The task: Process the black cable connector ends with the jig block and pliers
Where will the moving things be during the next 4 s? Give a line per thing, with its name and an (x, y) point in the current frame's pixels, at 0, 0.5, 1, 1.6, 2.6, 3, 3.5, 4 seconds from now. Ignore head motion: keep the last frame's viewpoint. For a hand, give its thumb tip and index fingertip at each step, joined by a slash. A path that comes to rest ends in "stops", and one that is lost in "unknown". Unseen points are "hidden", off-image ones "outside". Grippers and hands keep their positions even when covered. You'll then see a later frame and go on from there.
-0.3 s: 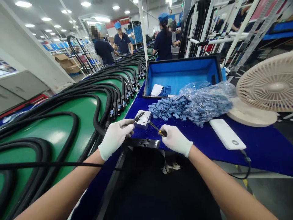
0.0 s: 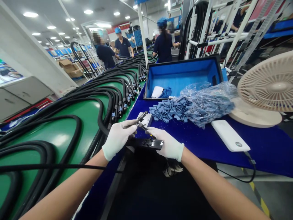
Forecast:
black corrugated cable with connector: (103, 127) (103, 125) (105, 122) (109, 119) (109, 128) (105, 130) (107, 121) hidden
yellow-handled pliers: (148, 133) (150, 132) (149, 130) (175, 129) (175, 129) (175, 129) (175, 129) (174, 134)
left hand: (138, 125)/(139, 121) (142, 120)/(145, 115) (148, 118)/(148, 113) (154, 128)/(159, 121) (153, 133)/(161, 129) (152, 141)/(160, 119) (145, 143)/(146, 141) unknown
right hand: (151, 145)/(142, 140) (152, 139)/(150, 135) (155, 136)/(153, 133) (159, 135)/(159, 124) (158, 142)/(156, 120) (157, 145)/(153, 124) (156, 144)/(158, 132) (164, 119)/(166, 119)

